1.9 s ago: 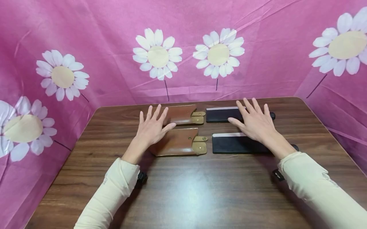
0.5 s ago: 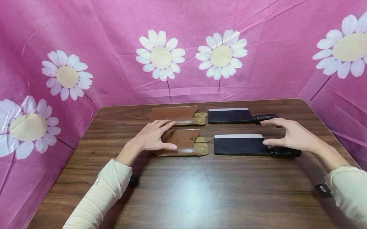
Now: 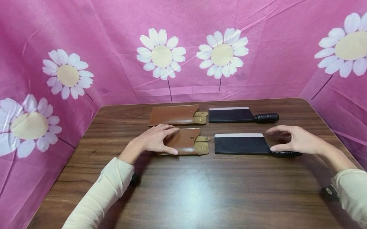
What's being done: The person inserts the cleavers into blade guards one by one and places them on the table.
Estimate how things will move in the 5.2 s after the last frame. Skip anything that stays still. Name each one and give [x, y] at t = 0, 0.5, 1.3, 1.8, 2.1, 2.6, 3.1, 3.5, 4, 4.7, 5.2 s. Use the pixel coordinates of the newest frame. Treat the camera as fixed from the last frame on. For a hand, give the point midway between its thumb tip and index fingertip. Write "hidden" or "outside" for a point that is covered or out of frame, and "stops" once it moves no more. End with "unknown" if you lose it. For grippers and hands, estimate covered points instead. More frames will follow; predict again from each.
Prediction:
brown leather blade guard: [178, 141] [178, 142] [177, 139] [177, 134] [176, 134] [177, 133] [177, 133] [177, 132] stops
black cleaver: [251, 144] [250, 145] [250, 143] [250, 139] [249, 136] [246, 134] [239, 132] [238, 131] [235, 129] [230, 129] [228, 128]
left hand: [182, 141] [181, 144] [181, 141] [181, 136] [181, 137] [182, 136] [182, 136] [182, 135] [182, 134] stops
right hand: [274, 142] [276, 152] [277, 152] [279, 147] [278, 145] [276, 143] [268, 141] [267, 139] [264, 137] [258, 137] [256, 137]

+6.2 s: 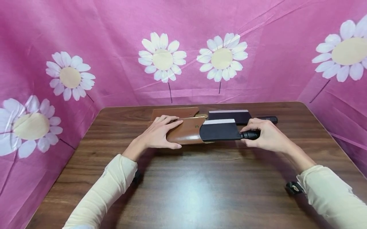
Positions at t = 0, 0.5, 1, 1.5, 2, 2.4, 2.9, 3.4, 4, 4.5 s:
brown leather blade guard: [179, 132] [180, 131] [182, 130] [183, 130] [186, 131] [186, 131] [187, 131] stops
black cleaver: [221, 130] [220, 131] [218, 130] stops
left hand: [185, 134] [186, 134] [188, 133] [188, 133] [191, 133] [191, 133] [193, 133] stops
right hand: [247, 139] [245, 138] [239, 138] [234, 138] [229, 138] [228, 138] stops

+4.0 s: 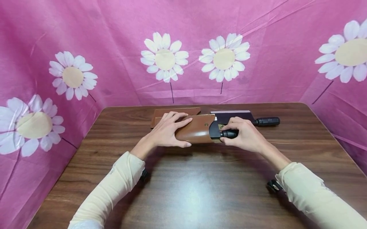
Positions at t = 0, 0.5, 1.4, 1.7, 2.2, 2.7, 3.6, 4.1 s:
brown leather blade guard: [189, 129] [191, 131] [192, 136] [192, 139] [191, 142] stops
black cleaver: [215, 131] [217, 132] [217, 138] [216, 140] [215, 144] [215, 145] stops
left hand: [195, 132] [196, 134] [197, 139] [197, 141] [197, 145] [196, 146] [197, 140] [192, 125]
right hand: [226, 136] [228, 138] [227, 143] [227, 146] [226, 150] [225, 150] [227, 147] [244, 128]

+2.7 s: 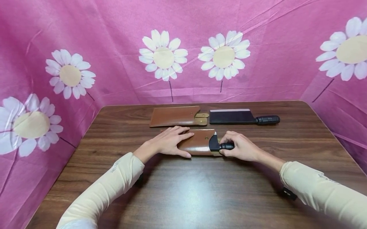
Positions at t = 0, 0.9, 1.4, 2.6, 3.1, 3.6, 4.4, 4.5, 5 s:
left hand: [196, 145] [196, 139] [191, 124] [192, 118] [192, 118] [192, 117] stops
right hand: [225, 149] [226, 146] [243, 127] [264, 118] [265, 120] [265, 121] [267, 118] [267, 117] [270, 115]

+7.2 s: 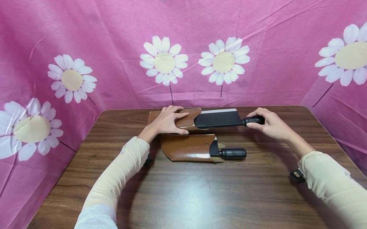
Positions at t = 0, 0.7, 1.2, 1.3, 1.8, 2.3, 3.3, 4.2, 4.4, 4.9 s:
brown leather blade guard: [178, 120] [179, 120] [181, 120] [181, 119] [184, 119] [186, 118] [188, 119] [190, 118] [192, 118] [195, 116]
black cleaver: [224, 118] [221, 118] [218, 118] [218, 118] [217, 118] [216, 118] [215, 119] [214, 118] [215, 119] [218, 119]
left hand: [192, 123] [193, 123] [195, 122] [195, 122] [198, 121] [200, 121] [203, 120] [206, 120] [208, 119] [211, 118]
right hand: [252, 121] [247, 121] [244, 121] [243, 121] [239, 121] [236, 121] [233, 122] [230, 121] [229, 121] [225, 120]

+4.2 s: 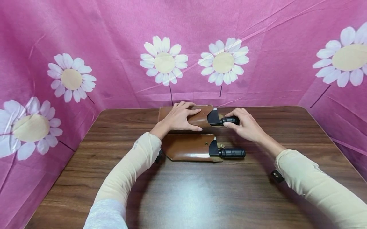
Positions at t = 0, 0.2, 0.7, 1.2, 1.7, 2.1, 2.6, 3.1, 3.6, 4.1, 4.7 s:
left hand: [205, 120] [207, 119] [211, 118] stops
right hand: [229, 121] [229, 121] [225, 120] [224, 120] [221, 120] [221, 119] [220, 119] [221, 120] [221, 122] stops

